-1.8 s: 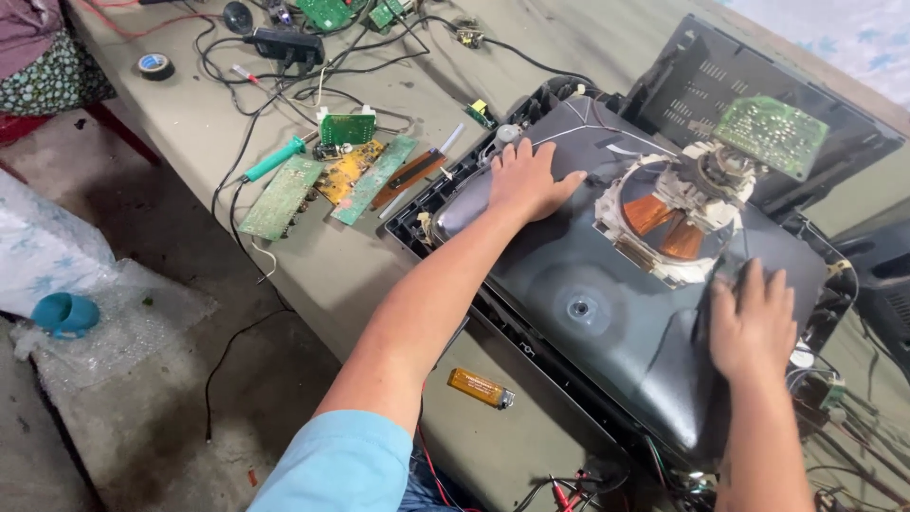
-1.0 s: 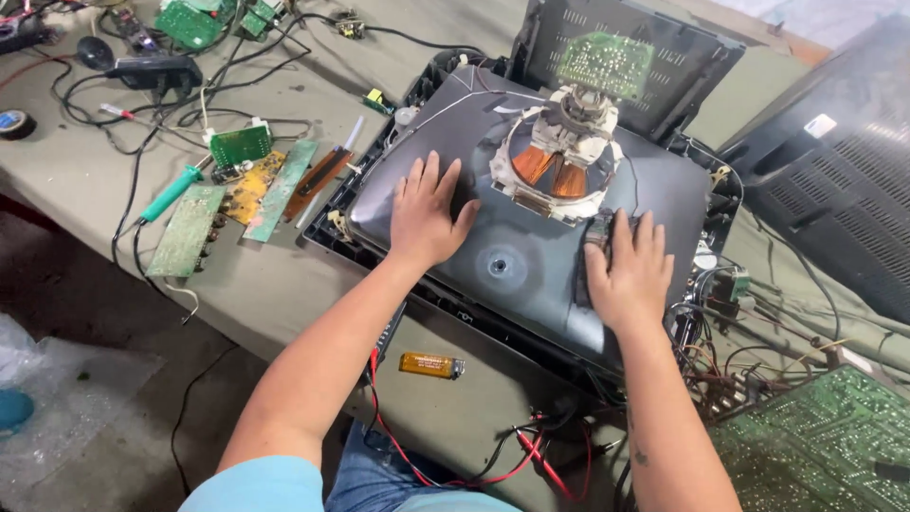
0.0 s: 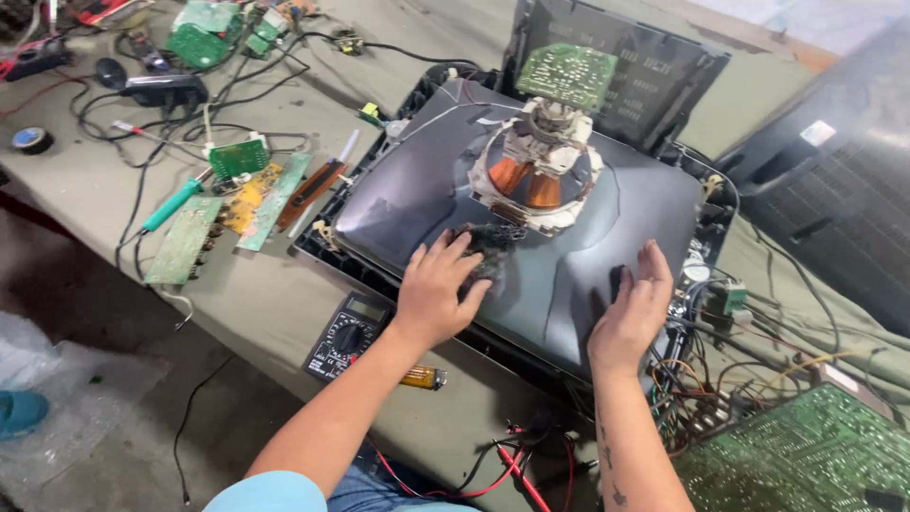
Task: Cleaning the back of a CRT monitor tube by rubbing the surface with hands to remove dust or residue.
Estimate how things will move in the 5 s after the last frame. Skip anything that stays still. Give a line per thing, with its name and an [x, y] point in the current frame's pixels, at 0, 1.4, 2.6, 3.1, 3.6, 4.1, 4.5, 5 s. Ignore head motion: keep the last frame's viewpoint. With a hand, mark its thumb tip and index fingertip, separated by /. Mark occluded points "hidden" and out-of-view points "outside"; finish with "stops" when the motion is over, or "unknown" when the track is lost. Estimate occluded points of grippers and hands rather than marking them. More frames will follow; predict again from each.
dark gray cleaning cloth: [483, 253] [417, 169] [415, 141] [445, 226] [421, 227] [428, 199] [435, 178] [434, 207]
left hand: [490, 286]/[482, 257] [421, 200]/[409, 169] [421, 168]/[412, 142] [441, 266]/[438, 221] [425, 269]/[410, 224] [436, 241]/[425, 197] [425, 206]/[430, 179] unknown
right hand: [648, 284]/[656, 250] [604, 275]/[596, 259] [583, 271]/[585, 260] [522, 286]/[553, 248] [519, 289]/[552, 250] [516, 290]/[550, 250] [518, 295]/[550, 257] [510, 286]/[549, 250]

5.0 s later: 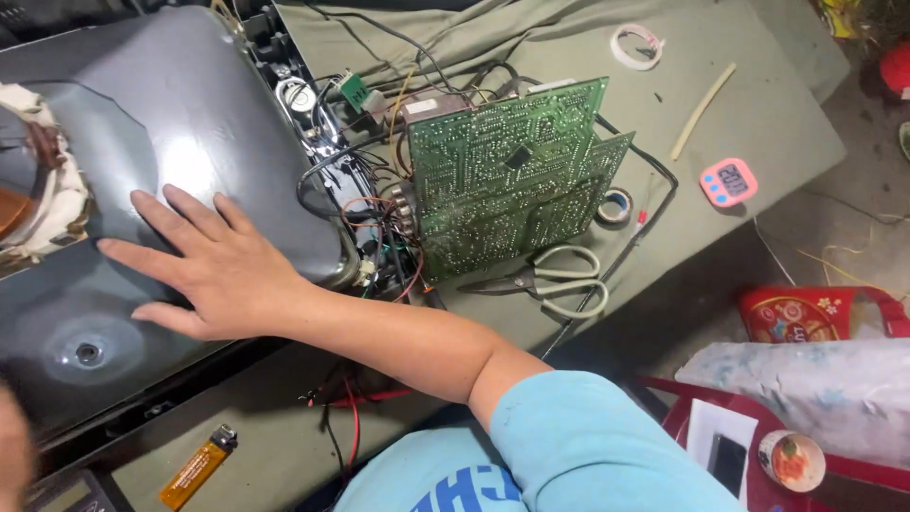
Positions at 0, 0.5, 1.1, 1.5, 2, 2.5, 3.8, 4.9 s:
dark gray cleaning cloth: outside outside outside outside outside outside outside [127, 269]
right hand: [136, 315]/[107, 246] [142, 327]/[107, 256] [148, 331]/[109, 268] [152, 322]/[110, 261] [148, 321]/[116, 257] [149, 323]/[116, 257] [151, 326]/[118, 262] [203, 283]/[149, 237]

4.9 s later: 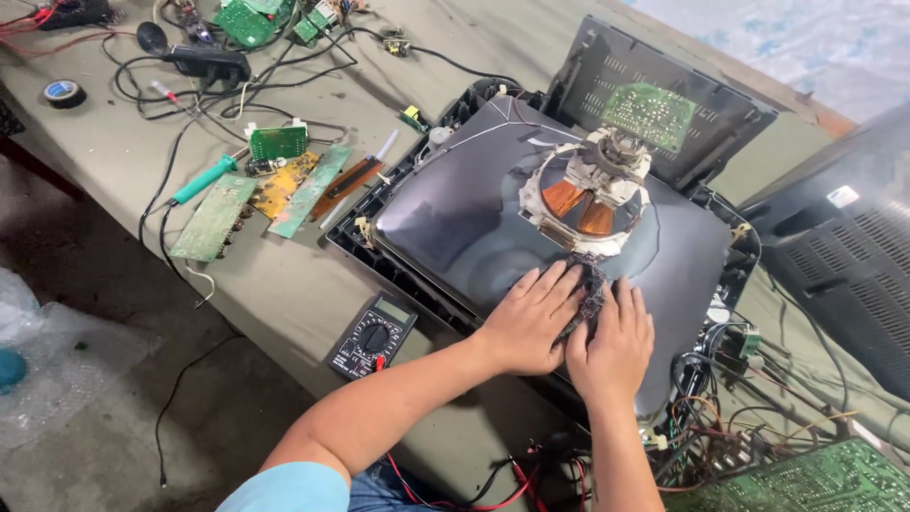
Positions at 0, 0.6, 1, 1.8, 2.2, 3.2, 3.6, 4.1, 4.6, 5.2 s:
dark gray cleaning cloth: [580, 284] [593, 296] [595, 298] [635, 305] [670, 303] [693, 253] [680, 273] [677, 240] [668, 249] [675, 245]
left hand: [560, 341]/[585, 290] [587, 347]/[598, 288] [585, 327]/[606, 307] [517, 217]/[514, 185] [516, 219]/[512, 186] [517, 207]/[518, 181] [489, 177]/[482, 157] stops
right hand: [584, 326]/[604, 285] [607, 324]/[616, 295] [582, 316]/[605, 282] [609, 308]/[662, 275] [653, 289]/[681, 275] [664, 230]/[687, 226] [629, 264]/[657, 241] [646, 231]/[666, 216] [638, 239]/[657, 216] [649, 235]/[666, 214]

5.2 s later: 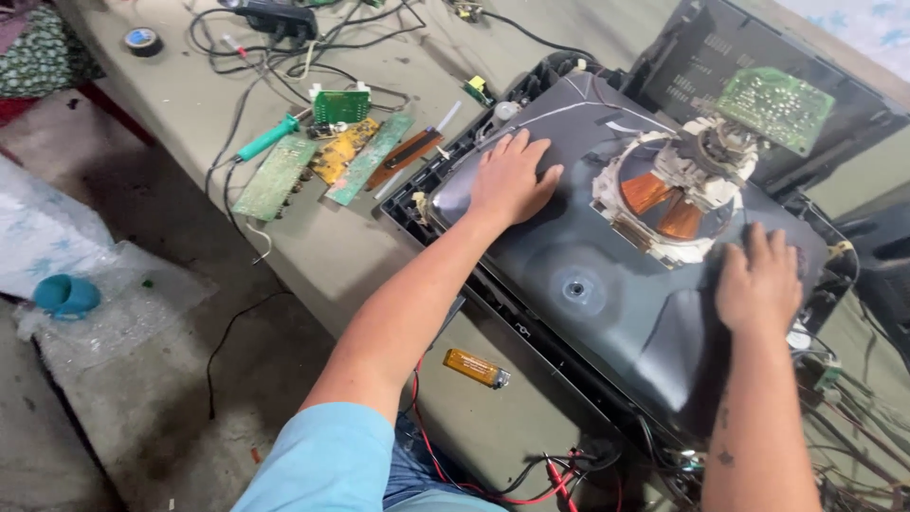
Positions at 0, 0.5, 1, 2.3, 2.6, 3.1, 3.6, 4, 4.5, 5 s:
dark gray cleaning cloth: [764, 259] [758, 278] [761, 299] [765, 250] [764, 270] [721, 295] [732, 280] [737, 267] [716, 302] [732, 291]
right hand: [734, 245]/[757, 223] [708, 268]/[737, 244] [739, 266]/[778, 260] [724, 229]/[764, 209] [734, 243]/[787, 238] [675, 288]/[734, 262] [699, 267]/[741, 244] [710, 252]/[754, 234] [690, 283]/[736, 262] [707, 271]/[758, 257]

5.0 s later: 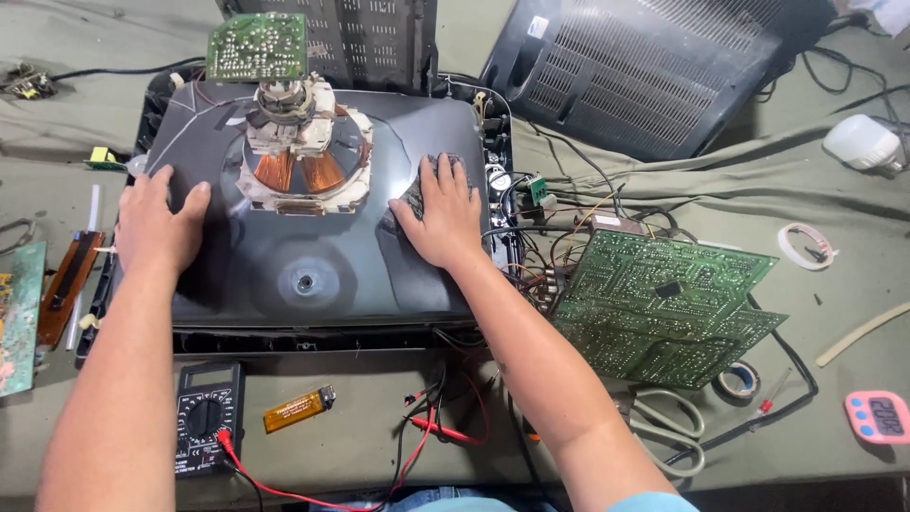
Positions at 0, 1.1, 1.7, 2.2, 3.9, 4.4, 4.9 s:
dark gray cleaning cloth: [427, 196] [424, 195] [426, 179] hidden [402, 242] [430, 208] [426, 158]
right hand: [394, 198]/[426, 157] [390, 203]/[421, 162] [394, 179]/[425, 144] [434, 155]/[463, 132] [355, 296]/[394, 211] [384, 228]/[420, 177] [389, 157]/[410, 130]

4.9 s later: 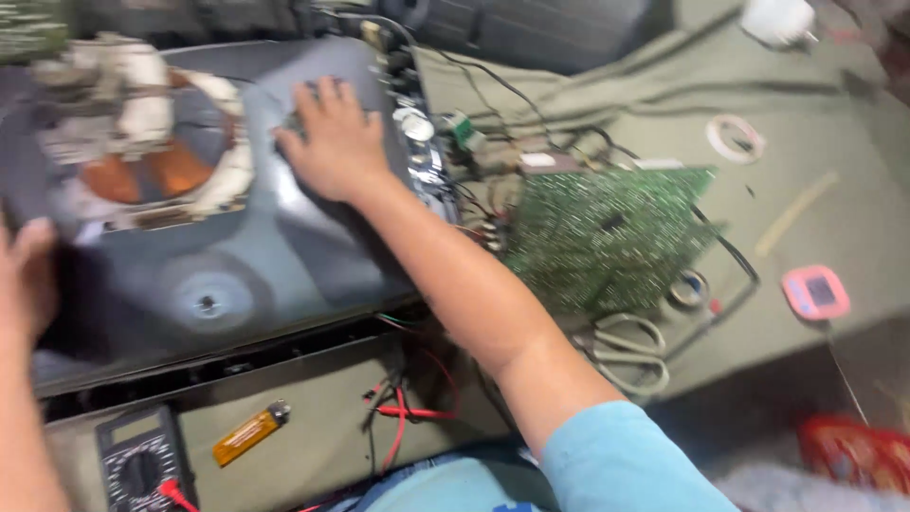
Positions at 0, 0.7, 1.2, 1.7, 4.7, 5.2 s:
dark gray cleaning cloth: [324, 121] [271, 60] [287, 127] [306, 143] [317, 217] [316, 186]
left hand: [43, 223]/[24, 190] [48, 129]/[38, 101] [38, 139]/[17, 128] [44, 152]/outside unknown
right hand: [276, 129]/[296, 89] [239, 57]/[249, 38] [264, 149]/[266, 112] [281, 171]/[283, 136] [291, 267]/[285, 166] [276, 207]/[284, 134]

